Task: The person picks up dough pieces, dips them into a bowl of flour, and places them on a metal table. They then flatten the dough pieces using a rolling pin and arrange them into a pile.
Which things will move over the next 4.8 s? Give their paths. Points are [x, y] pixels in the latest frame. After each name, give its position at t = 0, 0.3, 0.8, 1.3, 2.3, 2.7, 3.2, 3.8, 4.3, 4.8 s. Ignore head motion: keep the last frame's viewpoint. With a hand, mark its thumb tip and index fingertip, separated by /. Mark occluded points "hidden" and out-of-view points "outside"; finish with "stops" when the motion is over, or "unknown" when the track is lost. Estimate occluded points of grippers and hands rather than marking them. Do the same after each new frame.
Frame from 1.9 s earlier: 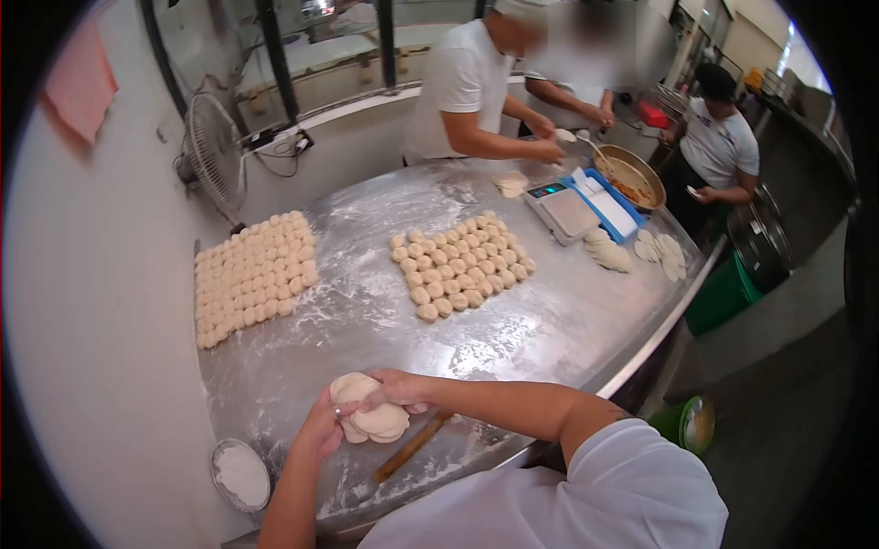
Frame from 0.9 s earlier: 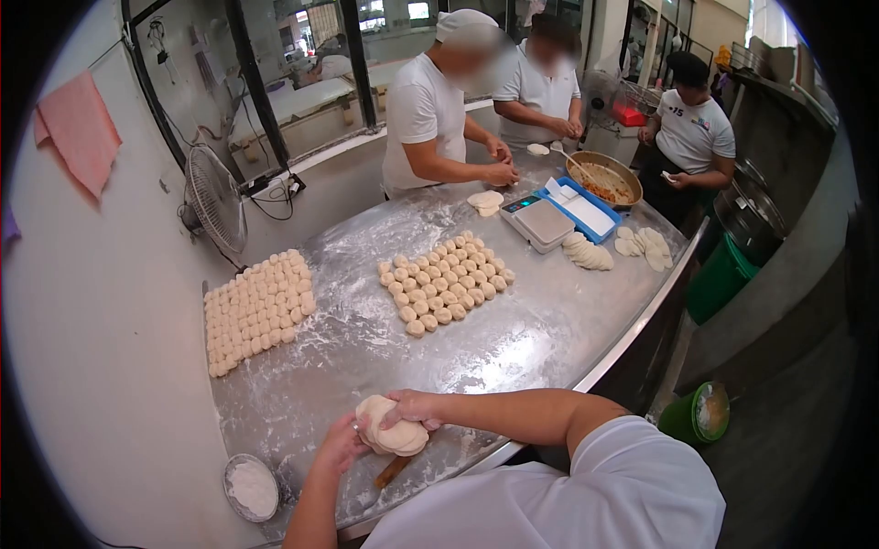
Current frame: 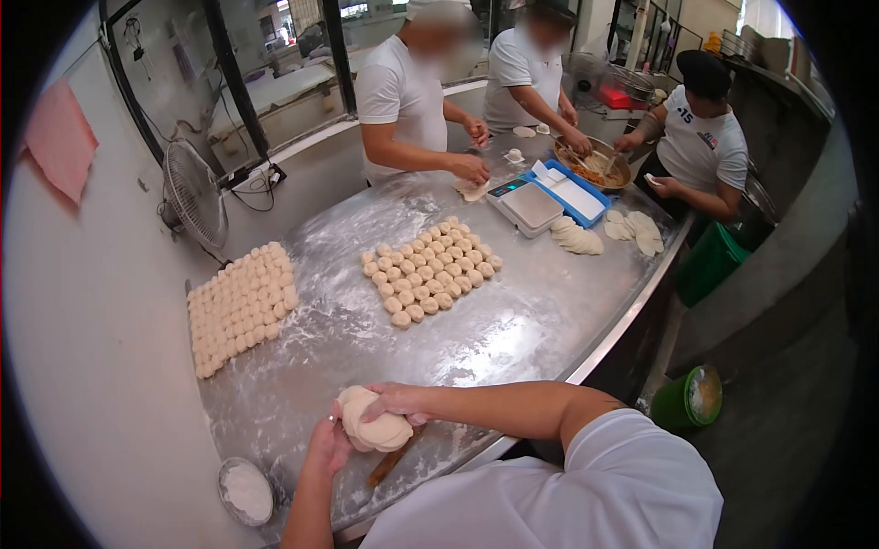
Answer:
stack of flat dough wrappers: [374, 420] [377, 416] [380, 421] [376, 421] [410, 180] [462, 186] stops
left hand: [333, 404]/[354, 399] [337, 405]/[357, 404] [342, 407]/[359, 406] [333, 404]/[356, 402] [342, 407]/[354, 408] [345, 408]/[353, 408] [327, 415]/[324, 422] [265, 416]/[261, 409] [197, 433]/[197, 432] [197, 437]/[198, 436]
right hand: [362, 419]/[352, 403] [362, 414]/[355, 398] [362, 418]/[357, 400] [355, 418]/[348, 401] [398, 162]/[397, 161] [422, 306]/[427, 302] [355, 424]/[360, 421] [350, 427]/[347, 419] [260, 349]/[250, 335] [263, 327]/[261, 324]

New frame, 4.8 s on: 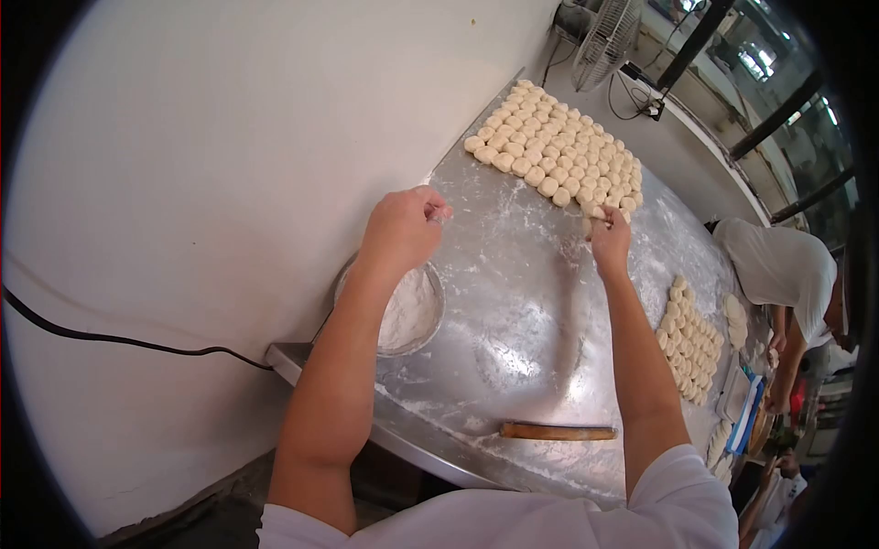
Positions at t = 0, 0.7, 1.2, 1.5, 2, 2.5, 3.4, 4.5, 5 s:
handful of dough balls: [592, 217] [517, 268] [429, 325] [407, 389] [405, 400] hidden hidden [422, 402] [422, 402]
handful of dough balls: hidden hidden hidden hidden hidden hidden [560, 188] [372, 304] [424, 389]
left hand: [441, 212]/[437, 209] [396, 284]/[379, 271] [313, 303]/[315, 304] [313, 298]/[316, 301] [324, 296]/[324, 300] [461, 418]/[453, 412] [460, 418]/[450, 409] [331, 332]/[333, 333] [336, 342]/[337, 341]
right hand: [596, 217]/[594, 211] [399, 316]/[387, 300] [427, 347]/[422, 330] [420, 410]/[404, 390] [424, 415]/[406, 399] [540, 238]/[549, 213] [564, 187]/[559, 179] [381, 311]/[378, 305] [429, 400]/[425, 382]

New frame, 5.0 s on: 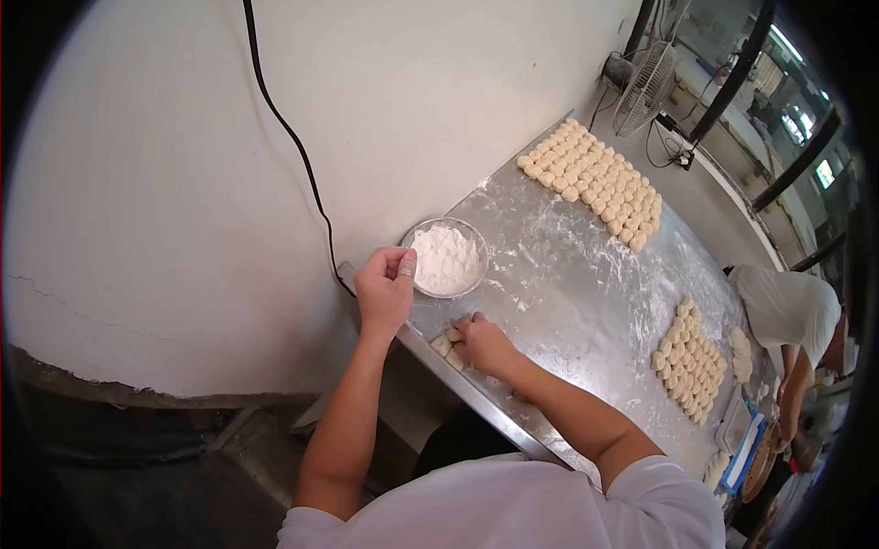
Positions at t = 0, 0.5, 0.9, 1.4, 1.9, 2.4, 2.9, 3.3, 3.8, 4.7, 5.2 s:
handful of dough balls: hidden hidden [566, 181] [564, 183] [561, 183] [440, 266] [474, 320] [478, 322] stops
left hand: [409, 255]/[408, 257] [503, 337]/[497, 330] [506, 339]/[499, 335] [509, 336]/[500, 330] [505, 334]/[499, 329] [485, 323]/[480, 319] [448, 286]/[443, 286] [505, 244]/[501, 241] [551, 227]/[541, 230] [513, 182]/[506, 185] [511, 180]/[505, 184]
right hand: [460, 343]/[459, 328] [501, 311]/[504, 285] [559, 199]/[567, 177] [564, 189]/[564, 181] [568, 181]/[564, 176] [448, 265]/[442, 256] [482, 325]/[476, 311] [493, 312]/[493, 295] [536, 185]/[543, 164] [553, 168]/[548, 164] [547, 176]/[544, 165]

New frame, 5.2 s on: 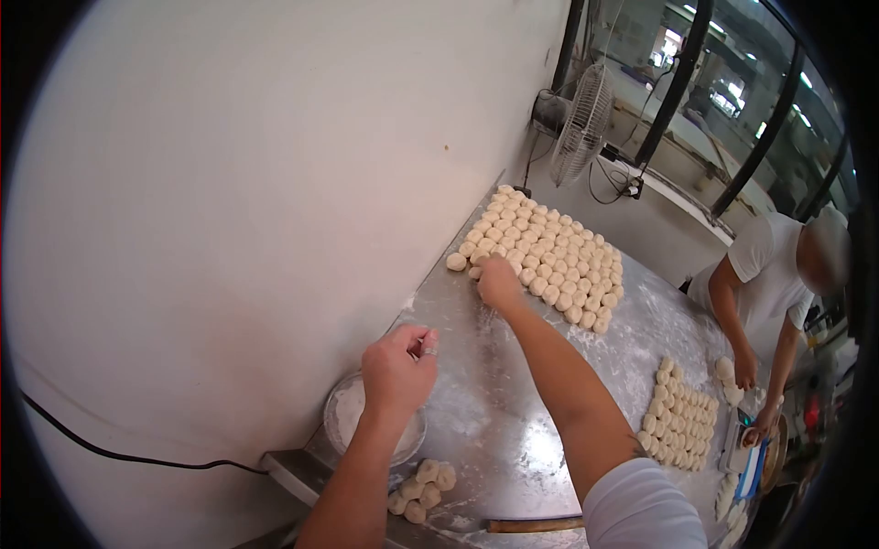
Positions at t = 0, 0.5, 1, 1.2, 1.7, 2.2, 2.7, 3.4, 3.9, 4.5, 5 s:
handful of dough balls: [478, 272] [471, 327] [448, 397] [439, 424] [437, 450] [449, 454] stops
handful of dough balls: hidden hidden hidden hidden hidden hidden [531, 272] [534, 294] [500, 358] [452, 434] [462, 436]
left hand: [432, 335]/[427, 339] [405, 324]/[399, 325] [407, 344]/[410, 339] [442, 356]/[441, 347] [471, 381]/[471, 375] [476, 374]/[476, 371] [472, 380]/[478, 375] [419, 324]/[414, 313] [413, 325]/[409, 318] [445, 342]/[442, 331] [496, 392]/[499, 385]
right hand: [484, 277]/[478, 263] [476, 328]/[468, 312] [382, 426]/[367, 416] [446, 437]/[434, 423] [450, 468]/[440, 445] [513, 319]/[520, 302] [528, 283]/[528, 279] [537, 297]/[535, 281] [366, 430]/[363, 418] [468, 441]/[459, 420] [529, 383]/[536, 358]

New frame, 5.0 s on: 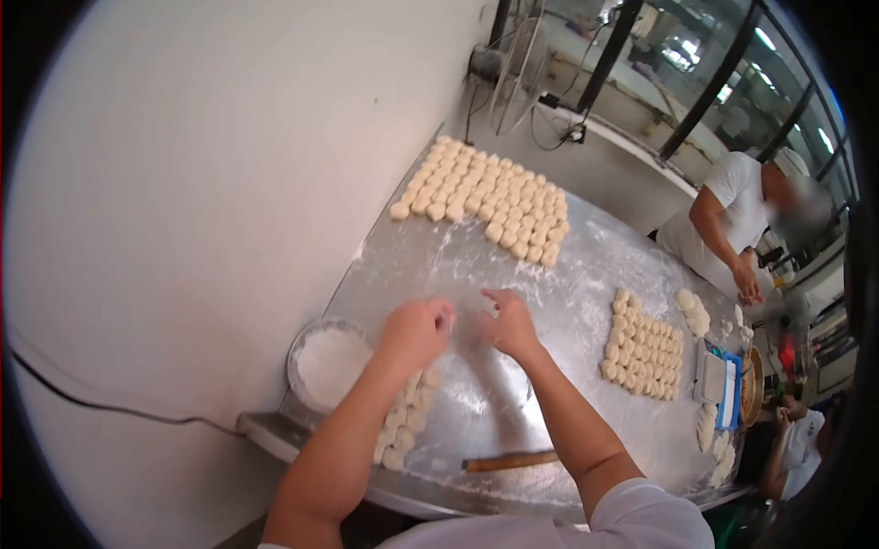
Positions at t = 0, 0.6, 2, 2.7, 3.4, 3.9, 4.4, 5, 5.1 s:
handful of dough balls: hidden [536, 253] hidden [420, 468] stops
handful of dough balls: hidden hidden hidden hidden [527, 241] [453, 302] [438, 373] [422, 447] [423, 448]
left hand: [445, 323]/[448, 316] [463, 331]/[467, 321] [375, 259]/[372, 258] [449, 303]/[436, 296] [440, 298]/[429, 295] [387, 261]/[379, 260] [374, 257]/[367, 256] [464, 329]/[459, 323] [465, 330]/[460, 324]
right hand: [481, 315]/[485, 291] [536, 258]/[539, 247] [411, 447]/[411, 429] [488, 299]/[493, 275] [534, 242]/[531, 237] [453, 304]/[450, 291] [354, 377]/[345, 371] [433, 462]/[427, 439] [432, 466]/[426, 443]

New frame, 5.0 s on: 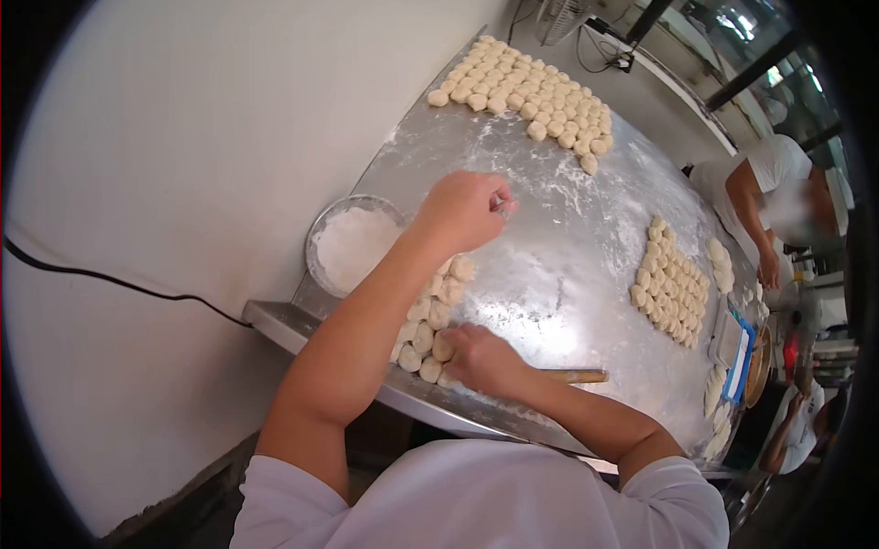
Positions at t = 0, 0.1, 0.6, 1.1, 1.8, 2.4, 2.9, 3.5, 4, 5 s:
handful of dough balls: hidden hidden [552, 125] [544, 114] [556, 122] [552, 138] [515, 213] [457, 319] [468, 317] [505, 303]
left hand: [508, 210]/[502, 203] [508, 212]/[503, 206] [508, 205]/[506, 199] [518, 210]/[515, 205] [510, 202]/[507, 195] [447, 132]/[440, 128] [388, 107]/[379, 105] [420, 116]/[411, 112] [430, 126]/[424, 123] [528, 223]/[526, 215]
right hand: [454, 364]/[450, 337] [452, 369]/[449, 342] [533, 160]/[538, 142] [536, 129]/[547, 118] [558, 127]/[556, 117] [565, 144]/[550, 126] [359, 267]/[343, 256] [474, 332]/[466, 307] [483, 331]/[483, 296] [584, 159]/[585, 144]

